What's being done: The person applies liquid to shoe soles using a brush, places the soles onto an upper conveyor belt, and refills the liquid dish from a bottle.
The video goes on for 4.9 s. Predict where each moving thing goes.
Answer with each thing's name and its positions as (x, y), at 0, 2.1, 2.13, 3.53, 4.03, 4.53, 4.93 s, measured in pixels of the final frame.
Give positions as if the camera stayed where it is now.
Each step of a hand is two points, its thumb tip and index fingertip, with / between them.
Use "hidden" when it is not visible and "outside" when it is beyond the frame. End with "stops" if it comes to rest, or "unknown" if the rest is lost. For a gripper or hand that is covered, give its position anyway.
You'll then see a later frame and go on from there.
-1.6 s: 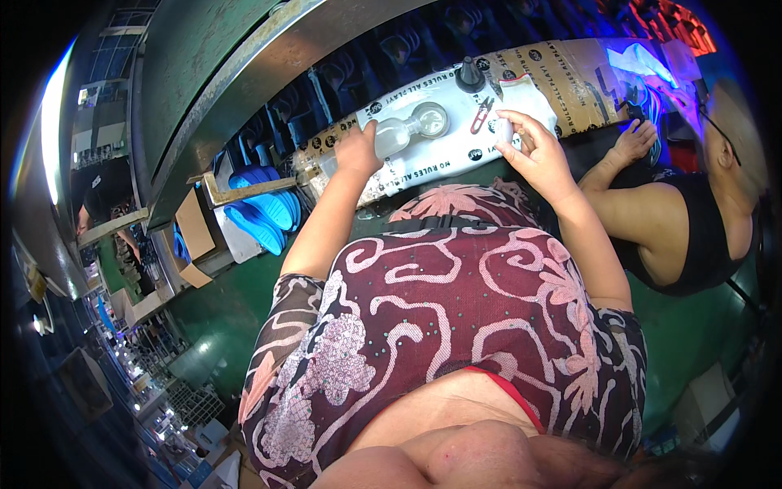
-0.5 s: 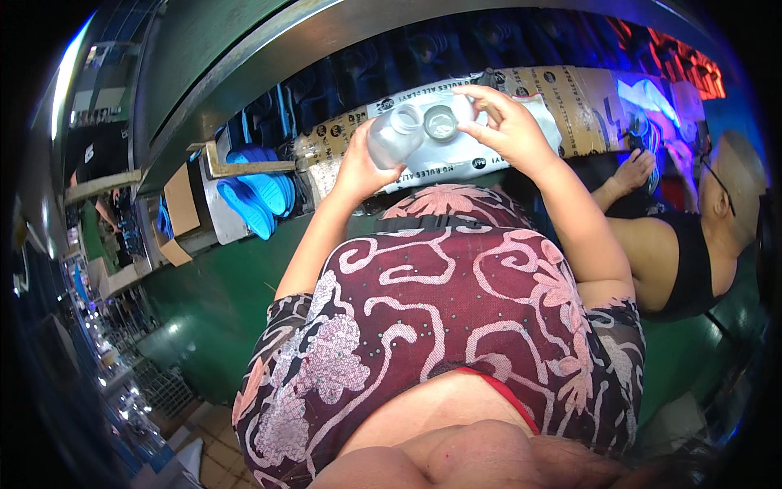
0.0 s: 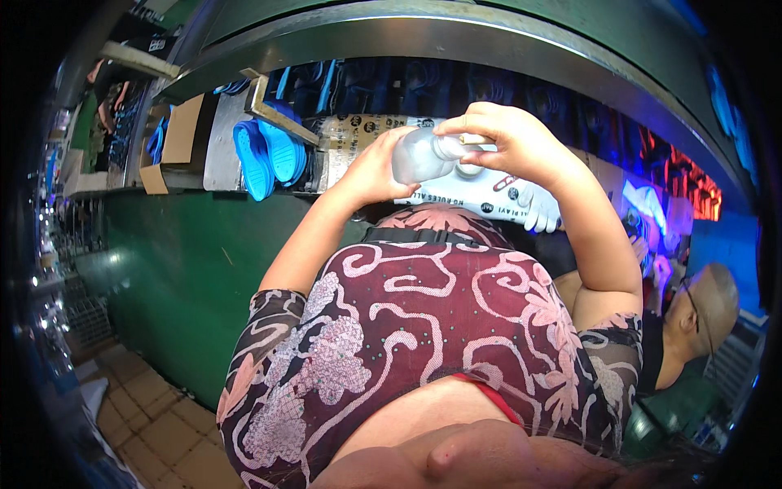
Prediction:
translucent plastic bottle: (419, 156) (274, 204) (274, 205) (313, 231) (333, 224) (311, 230) (311, 230)
white bottle cap: (450, 147) (241, 182) (238, 186) (313, 228) (334, 222) (309, 228) (309, 228)
wooden-handled brush: (472, 138) (260, 147) (259, 149) hidden hidden hidden (367, 187)
blue shoe sole: (253, 159) (253, 159) (253, 159) (253, 159) (253, 159) (253, 159) (270, 148)
left hand: (414, 186)/(414, 128) (289, 182)/(249, 165) (285, 181)/(250, 167) (344, 227)/(333, 230) (359, 225)/(354, 226) (339, 253)/(335, 254) (245, 180)/(217, 159)
right hand: (465, 160)/(448, 130) (265, 191)/(263, 163) (264, 195)/(264, 166) (338, 23)/outside (337, 35)/(378, 2) (303, 67)/(343, 28) (359, 205)/(354, 182)

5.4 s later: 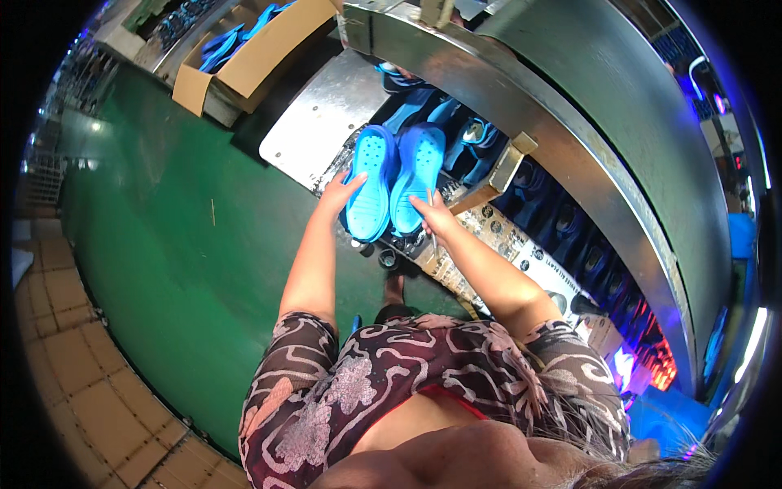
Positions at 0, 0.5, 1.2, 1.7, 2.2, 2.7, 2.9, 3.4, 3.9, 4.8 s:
wooden-handled brush: (431, 220) (443, 262) (510, 274) (575, 345) (563, 315) (566, 317) (562, 313) (609, 361) (606, 365) (601, 361)
blue shoe sole: (417, 178) (436, 256) (516, 261) (501, 251) (510, 277) (520, 293) (535, 284) (622, 285) (638, 309) (629, 308)
blue shoe sole: (370, 181) (415, 280) (527, 261) (586, 296) stops
blue shoe sole: (359, 183) hidden hidden hidden (492, 239) stops
left hand: (365, 176)/(348, 174) (388, 269)/(380, 260) (447, 226)/(430, 207) (470, 243)/(469, 230) (483, 279)/(478, 270) (493, 318)/(483, 292) (509, 310)/(500, 278) (575, 307)/(579, 271) (581, 322)/(598, 301) (573, 318)/(594, 292)
right hand: (410, 197)/(422, 189) (431, 279)/(443, 260) (504, 277)/(515, 261) (589, 344)/(573, 338) (563, 310)/(559, 309) (567, 310)/(564, 308) (562, 308)/(558, 307) (617, 360)/(607, 353) (608, 357)/(603, 358) (601, 353)/(597, 354)

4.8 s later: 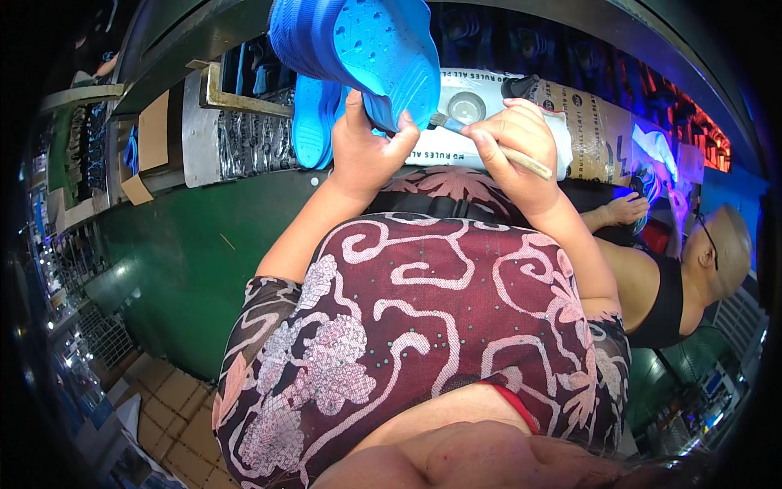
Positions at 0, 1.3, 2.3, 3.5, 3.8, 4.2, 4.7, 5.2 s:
wooden-handled brush: (491, 144) (549, 150) (537, 151) (503, 129) (471, 124) (470, 124) (462, 130) (468, 130)
blue shoe sole: (364, 55) (356, 19) hidden hidden hidden hidden hidden hidden
blue shoe sole: (313, 126) hidden (298, 118) (343, 36) (362, 30) (366, 36) (365, 40) (378, 37)
left hand: (407, 117)/(370, 75) (390, 90)/(365, 42) (278, 116)/(265, 106) (371, 105)/(351, 76) (382, 105)/(356, 61) (379, 109)/(351, 61) stops
right hand: (473, 133)/(478, 138) (558, 134)/(542, 141) (541, 136)/(524, 139) (503, 108)/(487, 116) (456, 110)/(455, 119) (453, 108)/(457, 118) (443, 122)/(450, 126) (448, 121)/(452, 125)

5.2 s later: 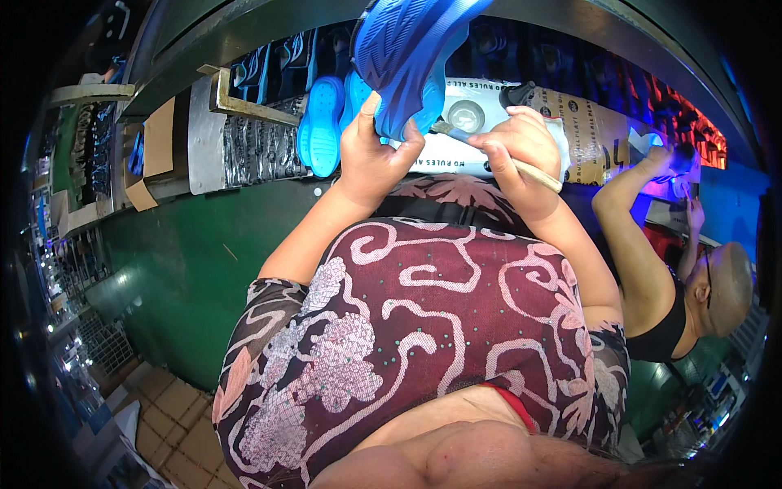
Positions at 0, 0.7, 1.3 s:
wooden-handled brush: (499, 154) (518, 159) (576, 199)
blue shoe sole: (409, 55) (450, 58) hidden
left hand: (413, 126)/(387, 86) (413, 128)/(397, 85) (660, 3)/(659, 19)
right hand: (480, 145)/(483, 148) (503, 142)/(504, 151) (586, 184)/(567, 188)

